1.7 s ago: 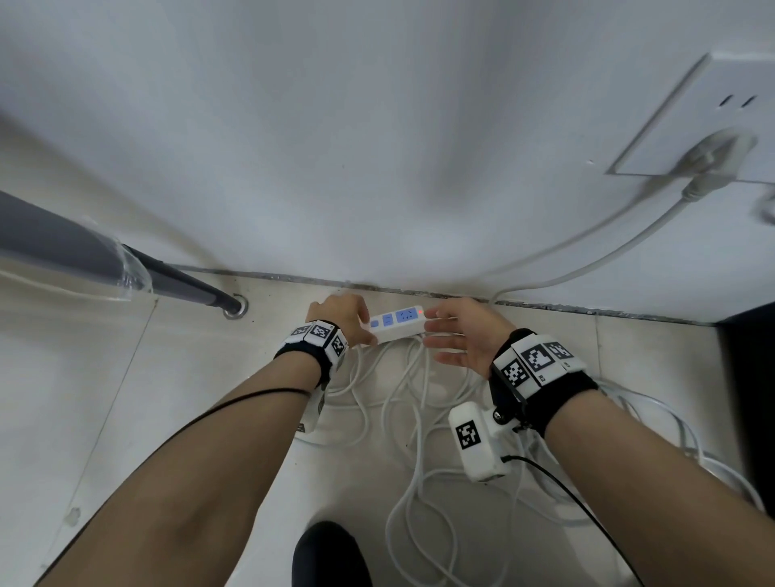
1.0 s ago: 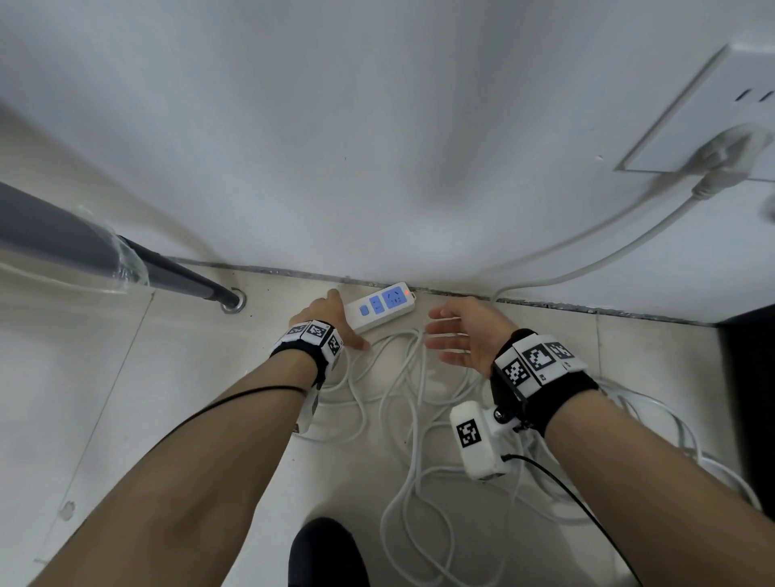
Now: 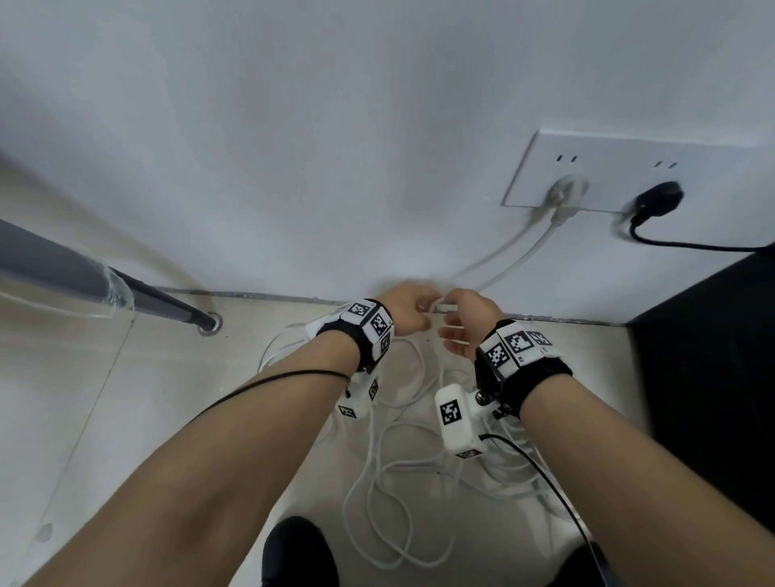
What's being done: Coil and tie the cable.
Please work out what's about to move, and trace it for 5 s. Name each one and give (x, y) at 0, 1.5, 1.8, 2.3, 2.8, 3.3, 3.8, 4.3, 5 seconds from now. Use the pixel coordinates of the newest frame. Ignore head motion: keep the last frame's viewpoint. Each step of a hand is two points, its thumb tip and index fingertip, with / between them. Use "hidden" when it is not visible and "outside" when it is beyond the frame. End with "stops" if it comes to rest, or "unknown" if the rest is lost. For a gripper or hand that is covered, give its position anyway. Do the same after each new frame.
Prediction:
long light grey cable: (436, 307) hidden hidden hidden hidden (550, 398) (553, 461) (744, 280) outside
left hand: (424, 325)/(438, 307) (481, 264)/(477, 298) (455, 237)/(422, 258) (354, 210)/(292, 261) (283, 223)/(275, 274) (418, 310)/(455, 318) (463, 302)/(396, 320) (359, 254)/(297, 311) (275, 289)/(250, 343)
right hand: (445, 302)/(439, 307) (484, 253)/(443, 230) (442, 232)/(454, 312) (664, 98)/(693, 147) (766, 57)/(705, 60) (508, 251)/(504, 285) (440, 282)/(425, 364) (613, 168)/(652, 245) outside

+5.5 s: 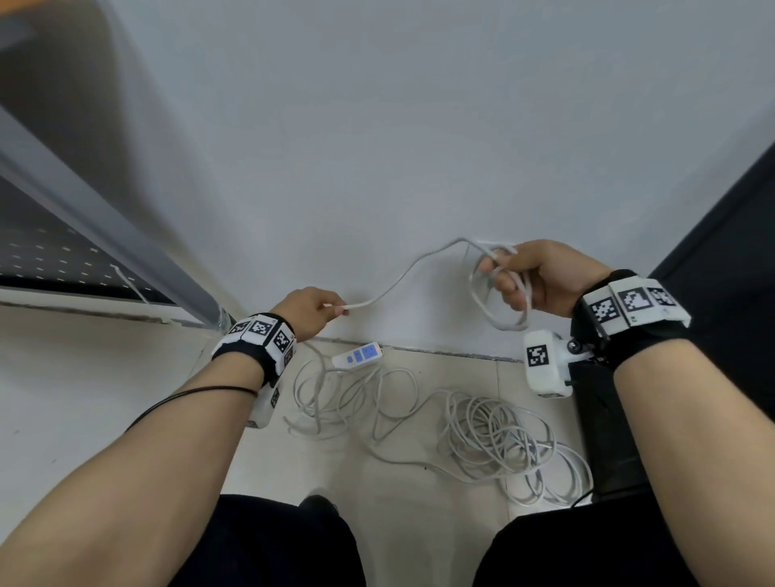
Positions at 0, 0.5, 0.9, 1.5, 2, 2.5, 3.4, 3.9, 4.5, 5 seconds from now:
long light grey cable: (490, 278) (462, 320) (433, 325) (451, 285) (464, 275) (461, 289) (432, 307) (468, 281) (460, 294) (428, 323)
left hand: (341, 306)/(343, 315) (414, 338)/(416, 343) (417, 302)/(399, 305) (363, 324)/(346, 343) (326, 338)/(322, 347) (357, 365)/(369, 376) (376, 315)/(363, 329) (316, 330)/(303, 347) (385, 333)/(378, 339) (414, 311)/(394, 305)
right hand: (502, 265)/(485, 273) (434, 282)/(441, 305) (412, 309)/(395, 330) (457, 256)/(455, 275) (477, 240)/(470, 256) (457, 291)/(451, 278) (418, 303)/(431, 320) (469, 238)/(508, 259) (453, 295)/(446, 287) (399, 315)/(414, 337)

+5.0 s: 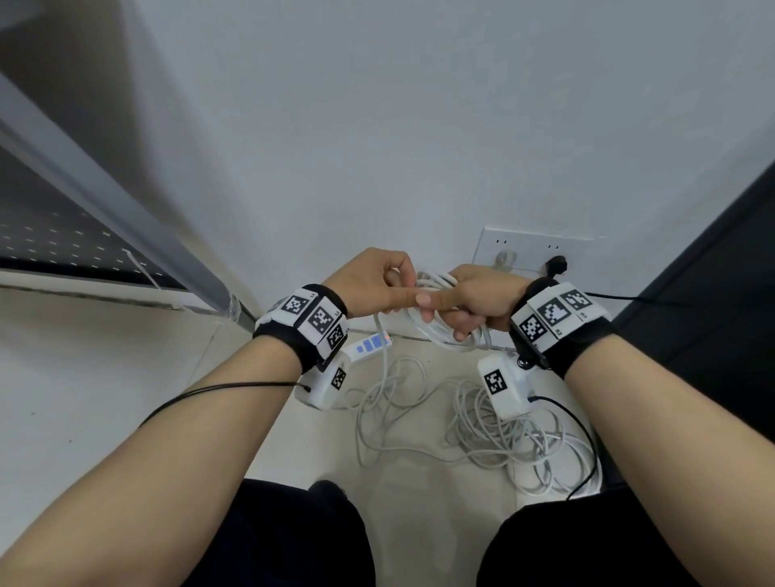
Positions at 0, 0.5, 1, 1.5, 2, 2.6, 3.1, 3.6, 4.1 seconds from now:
long light grey cable: (442, 310) (453, 294) (473, 271) (488, 269) (470, 273) (445, 312) (461, 275) (479, 245) (489, 245)
left hand: (428, 297)/(408, 292) (363, 305)/(353, 321) (338, 325)/(328, 334) (345, 221)/(359, 241) (369, 318)/(362, 324) (419, 288)/(401, 298) (357, 331)/(357, 333) (377, 332)/(379, 273) (333, 366)/(330, 374)
right hand: (412, 301)/(428, 324) (451, 268)/(484, 278) (468, 235)/(516, 252) (479, 246)/(476, 264) (447, 266)/(428, 263) (405, 278)/(405, 321) (456, 250)/(481, 272) (484, 217)/(504, 241) (502, 212)/(521, 240)

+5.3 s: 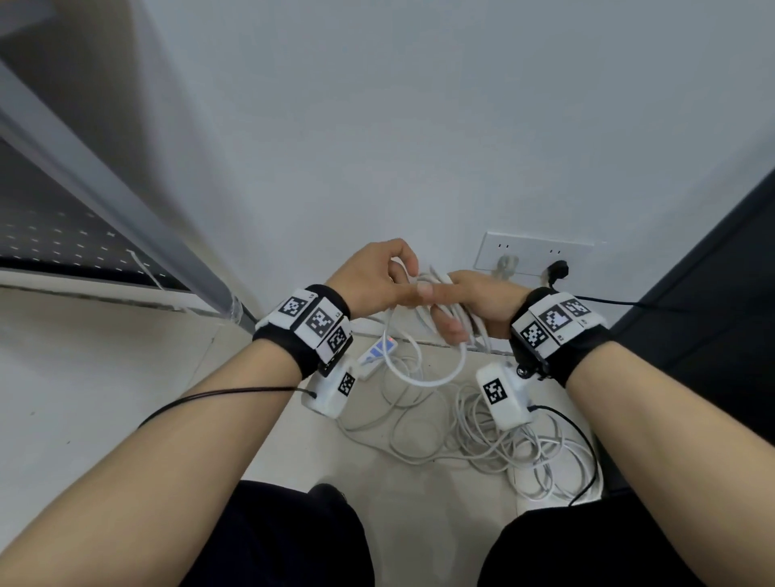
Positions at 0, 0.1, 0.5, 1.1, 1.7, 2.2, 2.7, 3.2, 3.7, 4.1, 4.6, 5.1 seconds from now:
long light grey cable: (436, 315) (436, 319) (458, 302) (490, 277) (498, 268) (514, 258) (491, 263) (440, 292) (452, 316) (500, 280) (503, 270) (474, 317)
left hand: (425, 293)/(413, 278) (423, 294)/(410, 284) (384, 280)/(373, 297) (341, 301)/(300, 306) (302, 346)/(296, 349) (282, 384)/(276, 381) (362, 310)/(369, 314) (402, 297)/(405, 305) (415, 300)/(403, 292) (367, 305)/(352, 314) (426, 328)/(423, 337) (460, 301)/(433, 301)
right hand: (411, 293)/(420, 331) (412, 303)/(415, 323) (446, 282)/(439, 295) (486, 248)/(496, 265) (503, 238)/(513, 255) (524, 220)/(535, 236) (480, 257)/(473, 253) (416, 294)/(411, 298) (423, 297)/(449, 308) (512, 239)/(540, 266) (480, 262)/(472, 263) (448, 280)/(452, 323)

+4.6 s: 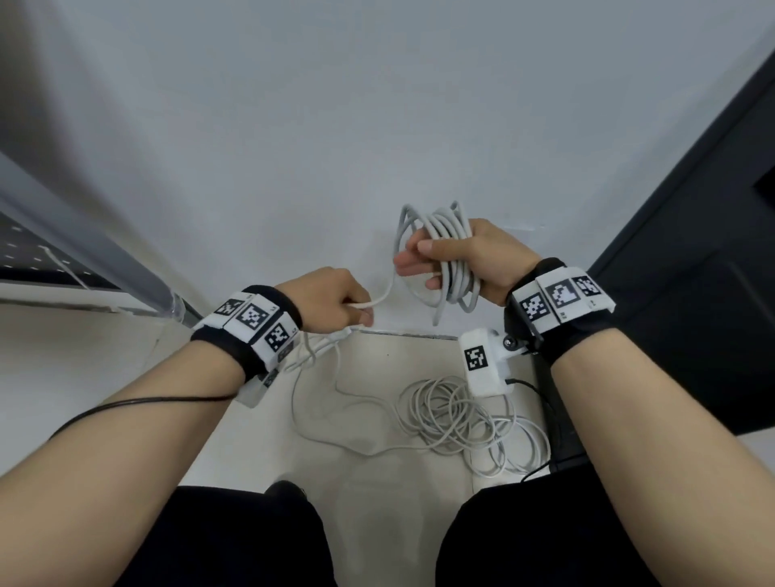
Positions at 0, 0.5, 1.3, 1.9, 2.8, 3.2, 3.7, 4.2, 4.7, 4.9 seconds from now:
long light grey cable: (442, 257) (413, 305) (450, 253) (464, 235) (414, 286) (420, 262) (430, 247) (430, 252) (454, 230) (462, 224)
left hand: (370, 318)/(367, 327) (400, 289)/(373, 290) (306, 294)/(293, 312) (315, 273)/(311, 279) (392, 266)/(374, 264) (368, 309)/(364, 319) (317, 101)/(334, 141) (346, 236)/(355, 257) (295, 337)/(293, 347) (283, 308)/(284, 328)
right hand: (418, 249)/(410, 250) (387, 268)/(390, 311) (462, 212)/(445, 235) (462, 209)/(446, 210) (400, 276)/(415, 285) (415, 245)/(431, 263) (436, 217)/(447, 238) (430, 222)/(450, 249) (462, 194)/(471, 223) (469, 185)/(475, 214)

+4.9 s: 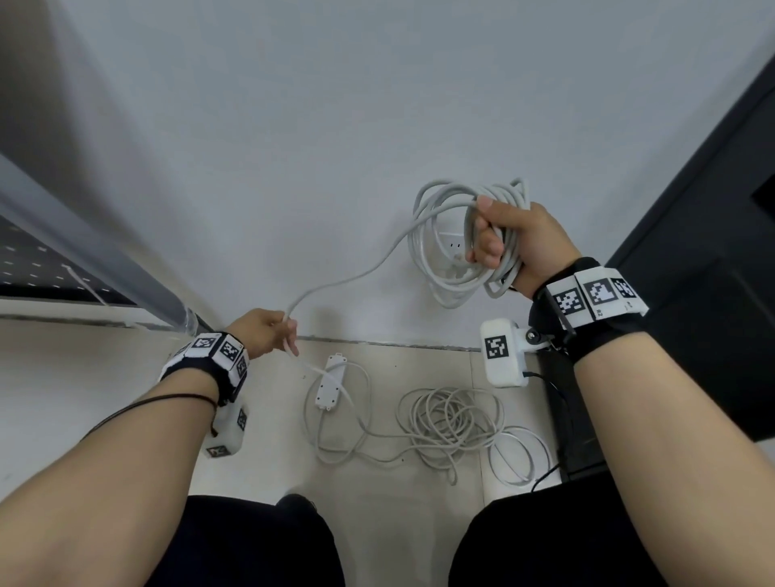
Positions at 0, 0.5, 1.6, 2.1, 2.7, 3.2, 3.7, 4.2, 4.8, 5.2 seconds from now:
long light grey cable: (466, 237) (486, 238) (435, 271) (440, 251) (465, 239) (468, 239) (470, 238) (411, 286) (432, 279) (447, 267)
left hand: (293, 321)/(295, 341) (357, 274)/(366, 287) (379, 299)/(369, 303) (351, 274)/(357, 296) (270, 313)/(268, 328) (271, 283)/(277, 307) (311, 281)/(322, 292) (387, 284)/(379, 293) (369, 284)/(360, 275) (340, 305)/(339, 318)
right hand: (473, 201)/(479, 229) (470, 226)/(467, 226) (428, 254)/(444, 272) (443, 230)/(453, 250) (470, 227)/(477, 230) (472, 218)/(484, 223) (465, 234)/(470, 234) (382, 299)/(381, 308) (420, 265)/(437, 281) (453, 247)/(469, 263)

